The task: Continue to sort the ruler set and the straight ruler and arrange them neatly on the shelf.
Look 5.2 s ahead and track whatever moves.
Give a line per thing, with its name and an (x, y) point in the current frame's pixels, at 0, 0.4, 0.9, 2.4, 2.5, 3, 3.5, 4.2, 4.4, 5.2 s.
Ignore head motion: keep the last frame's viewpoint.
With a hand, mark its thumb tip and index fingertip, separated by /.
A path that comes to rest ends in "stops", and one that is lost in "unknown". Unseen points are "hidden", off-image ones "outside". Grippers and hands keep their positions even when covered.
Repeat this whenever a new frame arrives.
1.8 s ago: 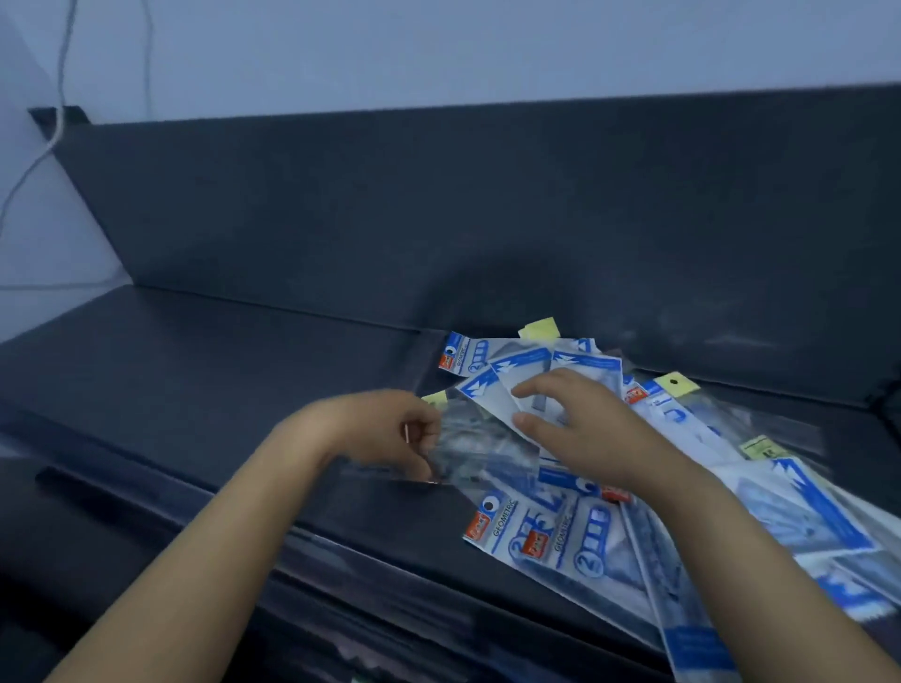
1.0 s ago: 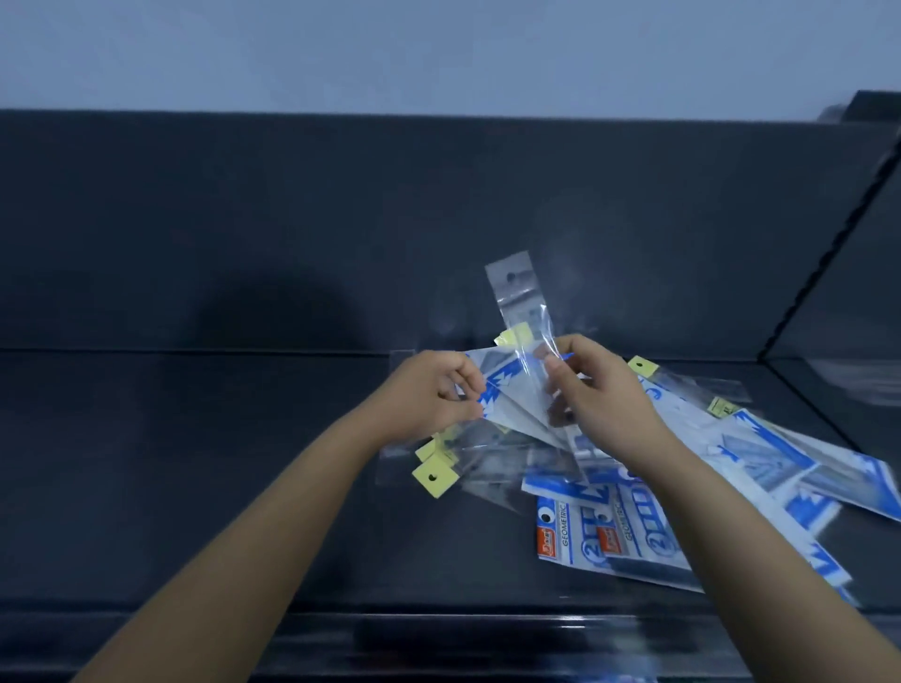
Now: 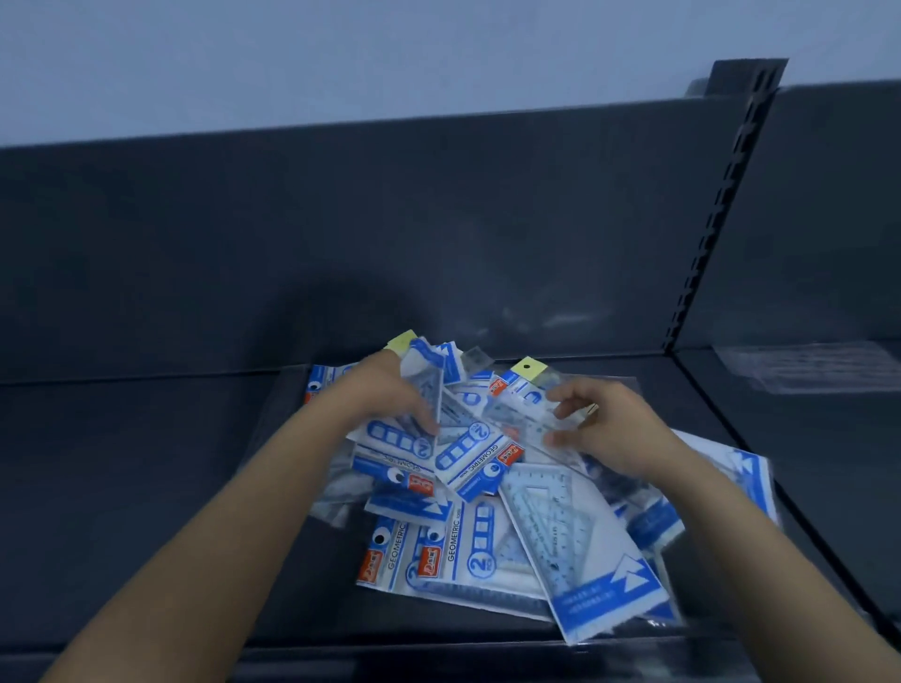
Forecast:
clear straight ruler in plastic sleeve: (542, 415) (543, 411) (768, 476) (797, 371) (806, 370) hidden hidden hidden hidden hidden
blue and white ruler set packet: (404, 420) (444, 379) (627, 370) (813, 313) (823, 321) outside outside outside outside outside
left hand: (438, 432)/(414, 394) (445, 390)/(447, 364) (616, 370)/(618, 371) (773, 308)/(782, 314) (785, 315)/(794, 321) outside outside outside outside outside
right hand: (542, 436)/(544, 400) (570, 431)/(571, 420) (812, 511)/(802, 497) (845, 375)/(839, 376) (856, 358)/(849, 355) outside outside outside outside outside

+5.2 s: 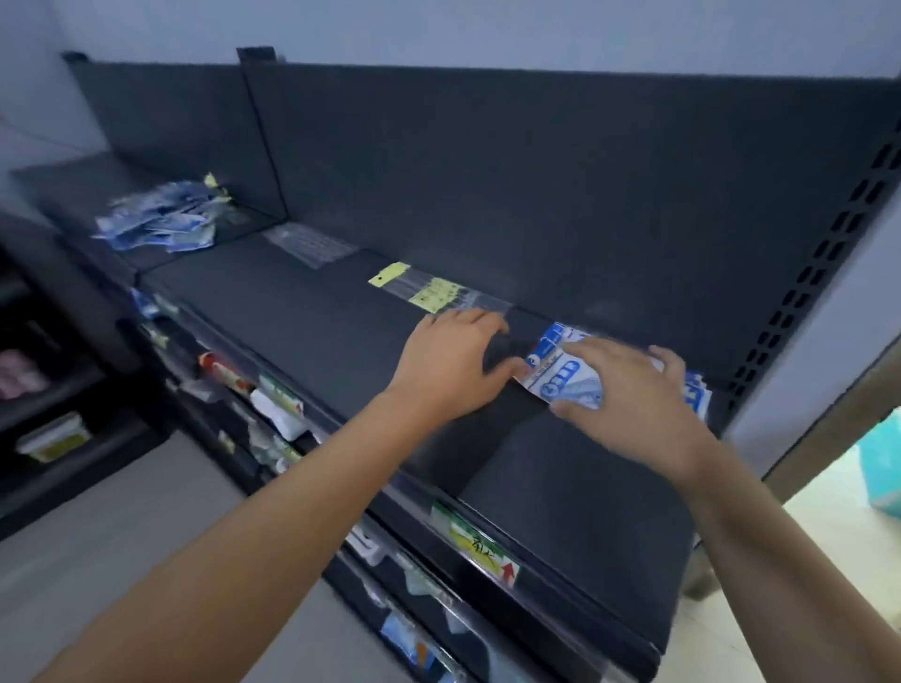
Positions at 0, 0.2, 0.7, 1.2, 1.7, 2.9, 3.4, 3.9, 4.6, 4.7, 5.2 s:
blue and white ruler set packet: (591, 380) (614, 397) hidden hidden hidden hidden hidden hidden hidden hidden hidden
clear straight ruler in plastic sleeve: hidden hidden hidden hidden hidden hidden (147, 165) (158, 174) (169, 172) (167, 174) (157, 196)
left hand: (522, 358)/(503, 328) (400, 335)/(364, 298) (6, 308)/outside outside (15, 216)/outside (135, 202)/(145, 194) (147, 155)/(153, 148) (155, 156)/(165, 170) (184, 181)/(195, 175) (185, 186)/(192, 185) (162, 141)/(171, 146)
right hand: (549, 393)/(557, 335) (429, 379)/(452, 321) (81, 302)/(106, 237) (24, 270)/(54, 225) (49, 212)/(76, 185) (136, 193)/(148, 186) (141, 170)/(157, 179) (154, 167)/(168, 161) (170, 166)/(178, 146) (173, 165)/(173, 149) (163, 191)/(169, 184)

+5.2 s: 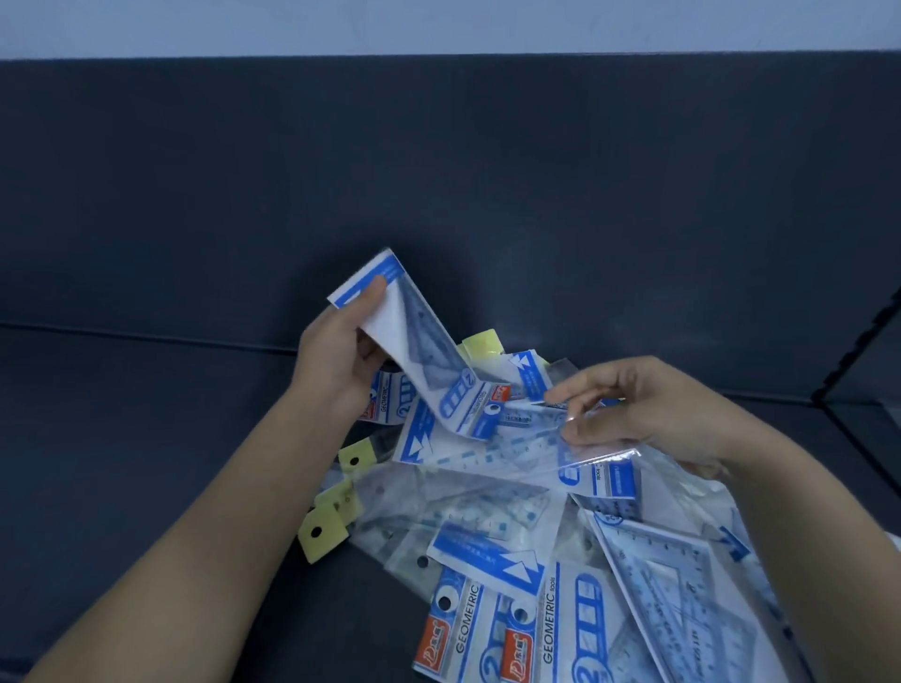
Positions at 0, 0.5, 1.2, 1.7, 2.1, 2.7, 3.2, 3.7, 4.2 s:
clear straight ruler in plastic sleeve: (521, 459) (471, 489) (495, 464) outside outside outside hidden hidden hidden
blue and white ruler set packet: (420, 345) (444, 358) (470, 399) (767, 423) outside outside outside outside outside
left hand: (390, 284)/(392, 288) (450, 349)/(418, 305) (470, 388)/(478, 368) (807, 437)/(784, 393) outside outside outside outside outside
right hand: (568, 442)/(546, 410) (548, 466)/(532, 455) (583, 434)/(568, 427) outside outside outside outside outside outside

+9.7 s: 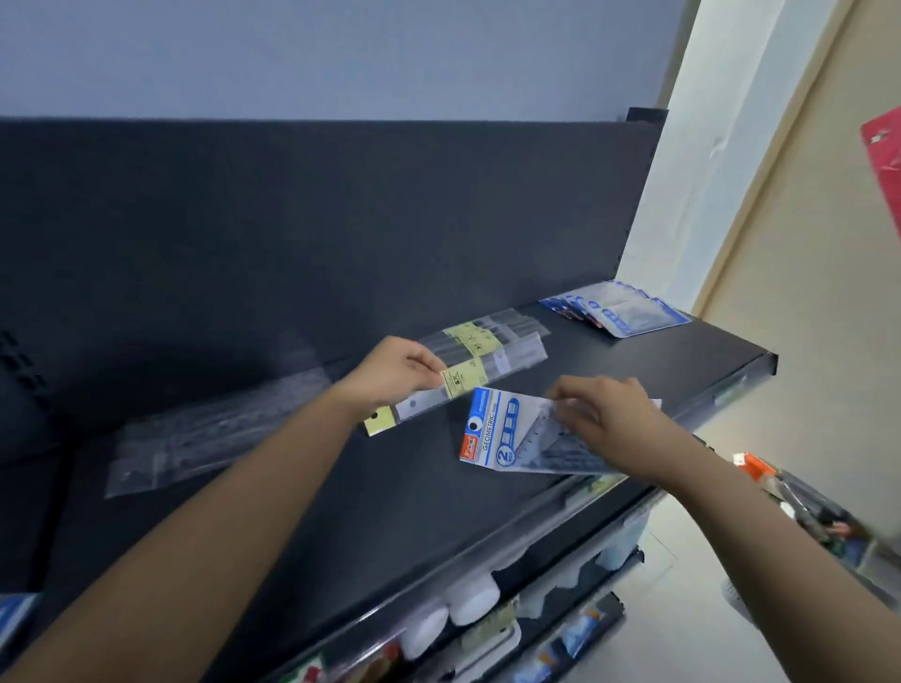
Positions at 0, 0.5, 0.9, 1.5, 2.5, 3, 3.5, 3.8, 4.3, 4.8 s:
straight ruler with yellow label: (458, 382) (491, 346) (481, 341) (487, 343) (487, 343) (487, 343) hidden hidden hidden hidden
blue and white ruler set packet: (549, 434) (583, 375) (574, 342) (687, 299) (722, 312) hidden hidden hidden hidden hidden
left hand: (437, 383)/(443, 374) (466, 349)/(477, 345) (494, 318)/(491, 321) (646, 309)/(636, 300) (603, 350)/(545, 337) outside unknown
right hand: (553, 405)/(545, 413) (575, 358)/(568, 358) (565, 331)/(560, 332) (644, 294)/(646, 294) (615, 326)/(584, 301) (389, 606)/(325, 498) outside outside outside outside

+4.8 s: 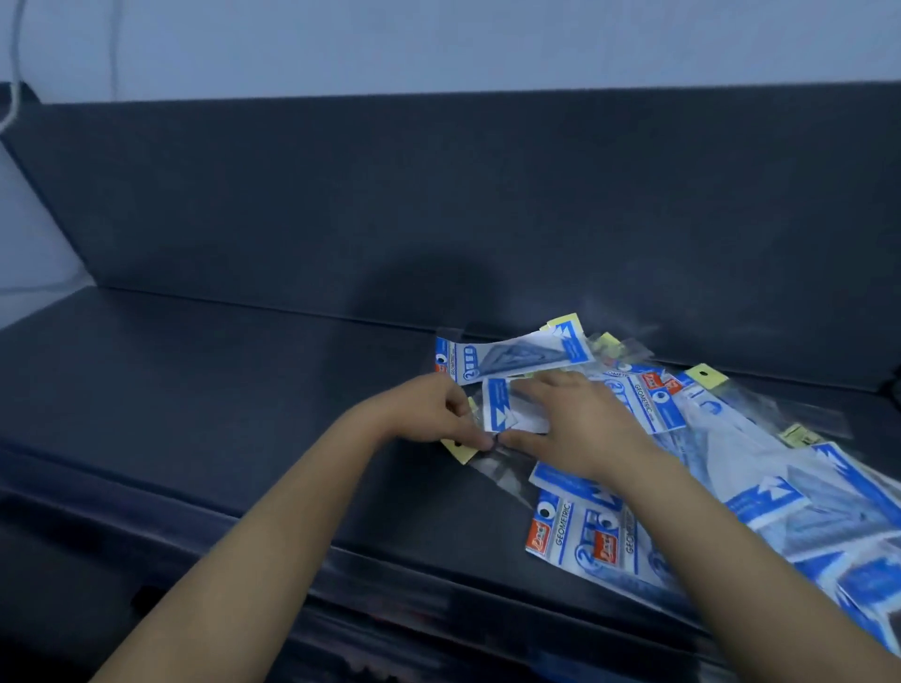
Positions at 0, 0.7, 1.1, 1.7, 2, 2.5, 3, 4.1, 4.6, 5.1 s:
straight ruler with yellow label: (493, 434) (492, 394) (498, 381) (455, 322) (468, 307) (473, 279) (462, 279) (560, 381) outside hidden
blue and white ruler set packet: (512, 353) (512, 353) (512, 353) (512, 353) (512, 353) (512, 353) (487, 355) (570, 416) outside hidden
blue and white ruler set packet: (577, 400) (584, 382) (575, 380) (671, 392) (674, 392) (674, 392) (674, 392) hidden hidden hidden
left hand: (491, 446)/(461, 440) (492, 409)/(474, 385) (492, 400)/(489, 379) (430, 339)/(438, 338) (440, 329)/(457, 316) (450, 295)/(453, 298) (443, 296)/(444, 298) (539, 371)/(540, 377) outside outside
right hand: (493, 432)/(504, 378) (509, 400)/(533, 347) (531, 390)/(545, 337) (568, 364)/(567, 330) (524, 411)/(542, 402) (539, 359)/(544, 348) (513, 342)/(549, 356) (627, 422)/(624, 411) outside unknown

